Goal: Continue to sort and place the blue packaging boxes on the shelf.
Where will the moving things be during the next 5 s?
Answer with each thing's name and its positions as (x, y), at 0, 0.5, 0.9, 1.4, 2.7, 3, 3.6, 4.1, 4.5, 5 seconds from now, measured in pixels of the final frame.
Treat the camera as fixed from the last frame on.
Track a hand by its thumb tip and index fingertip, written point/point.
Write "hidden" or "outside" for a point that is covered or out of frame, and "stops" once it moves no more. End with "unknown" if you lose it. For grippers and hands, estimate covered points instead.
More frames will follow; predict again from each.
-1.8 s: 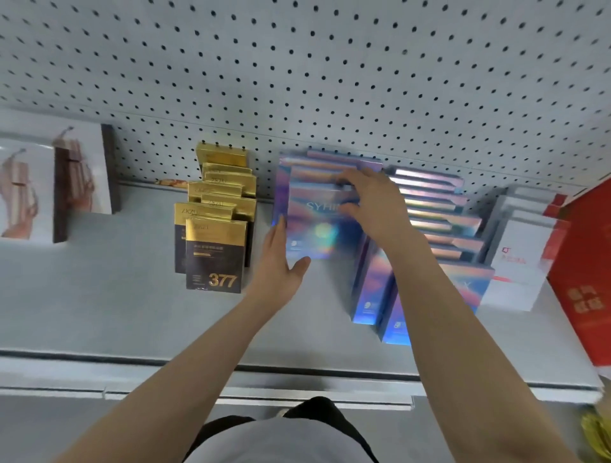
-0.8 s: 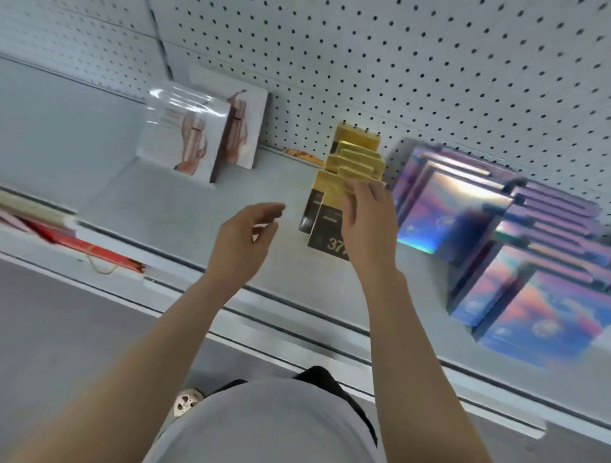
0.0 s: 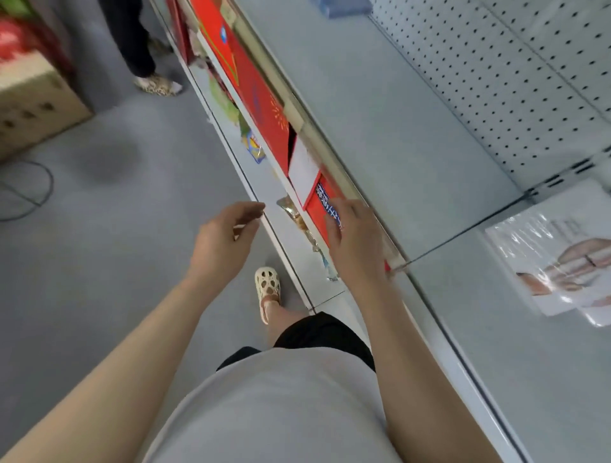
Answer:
iridescent blue SYRINX box: hidden outside outside outside outside outside outside outside (309, 65) (379, 233)
iridescent blue SYRINX box: (344, 7) (344, 7) (344, 7) (340, 2) (324, 30) outside outside outside (264, 88) (315, 301)
left hand: (252, 223)/(263, 208) (202, 57)/(210, 44) outside outside outside outside outside outside (323, 25)/(320, 34) (404, 193)/(392, 196)
right hand: (330, 216)/(333, 204) (290, 60)/(292, 55) (277, 11)/(285, 7) outside (303, 15)/(343, 22) outside outside (311, 2)/(310, 11) (290, 134)/(292, 144) (344, 408)/(333, 394)

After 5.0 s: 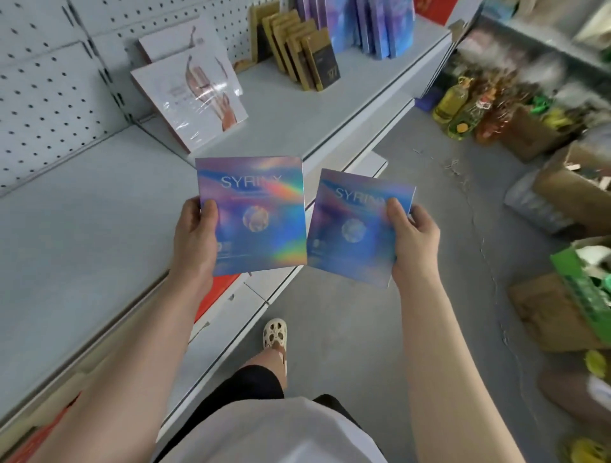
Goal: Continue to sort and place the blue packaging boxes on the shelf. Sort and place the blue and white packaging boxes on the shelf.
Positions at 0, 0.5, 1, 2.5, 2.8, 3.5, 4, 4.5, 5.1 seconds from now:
iridescent blue SYRINX box: (253, 216) (337, 93) (382, 56) (380, 15) (377, 6) (359, 17) (360, 16) (372, 7) hidden
iridescent blue SYRINX box: (357, 227) (429, 72) (466, 25) outside outside outside outside hidden hidden
left hand: (210, 200)/(218, 209) (305, 79)/(312, 83) (352, 52)/(361, 54) (356, 22)/(352, 26) (361, 10)/(354, 9) (351, 37)/(328, 26) (351, 35)/(328, 27) (364, 73)/(358, 65) (369, 268)/(359, 258)
right hand: (389, 204)/(387, 211) (442, 95)/(438, 101) (455, 46)/(452, 50) outside (368, 2)/outside (355, 10)/outside (354, 6)/outside (356, 43)/(348, 43) (326, 202)/(312, 205)

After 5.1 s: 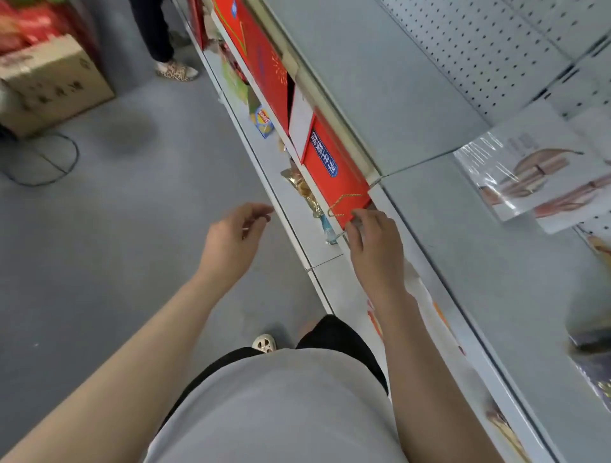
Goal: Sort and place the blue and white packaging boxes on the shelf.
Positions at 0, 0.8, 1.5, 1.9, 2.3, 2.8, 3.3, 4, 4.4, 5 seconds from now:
iridescent blue SYRINX box: hidden outside outside outside outside outside outside outside (267, 19) (258, 172)
white box with red corner: hidden outside outside outside outside outside outside outside (241, 55) (195, 242)
left hand: (260, 221)/(273, 211) (220, 7)/(229, 2) outside outside outside outside outside outside outside (290, 135)/(276, 139)
right hand: (351, 223)/(353, 214) (287, 14)/(289, 14) outside outside outside outside outside outside (228, 39)/(232, 49) (165, 242)/(171, 250)

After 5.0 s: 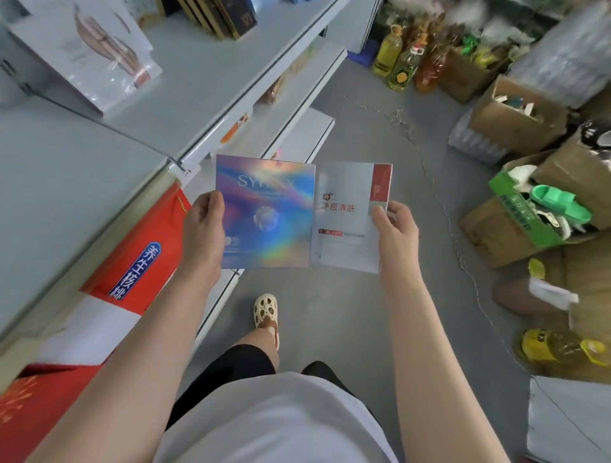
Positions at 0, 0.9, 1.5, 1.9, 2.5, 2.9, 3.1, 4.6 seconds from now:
iridescent blue SYRINX box: (264, 214) (355, 25) outside outside outside outside outside outside
white box with red corner: (350, 217) (414, 30) outside outside outside outside stops
left hand: (219, 190)/(230, 203) (326, 9)/(335, 15) outside outside outside outside outside outside
right hand: (375, 209)/(373, 208) (430, 28)/(428, 31) outside outside outside outside outside outside

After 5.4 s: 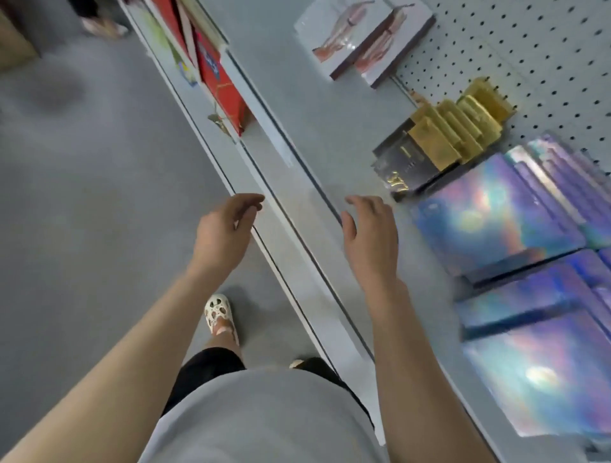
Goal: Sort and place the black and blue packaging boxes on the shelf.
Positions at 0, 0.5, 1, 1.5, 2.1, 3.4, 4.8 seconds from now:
left hand: (251, 208)/(262, 199) (81, 119)/(95, 114) outside outside outside outside outside
right hand: (348, 215)/(350, 202) (174, 121)/(176, 111) outside outside outside outside outside

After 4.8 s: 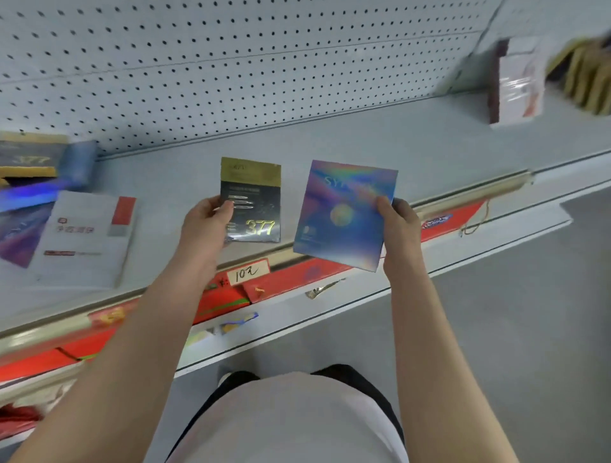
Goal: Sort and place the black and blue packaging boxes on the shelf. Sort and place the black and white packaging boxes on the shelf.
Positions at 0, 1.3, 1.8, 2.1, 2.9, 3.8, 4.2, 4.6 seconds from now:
black and gold 377 box: (251, 200) outside outside outside outside outside outside outside
iridescent blue SYRINX box: (345, 215) outside outside outside outside outside stops
left hand: (229, 203)/(232, 198) outside outside outside outside outside outside outside
right hand: (378, 203)/(375, 210) outside outside outside outside outside outside outside

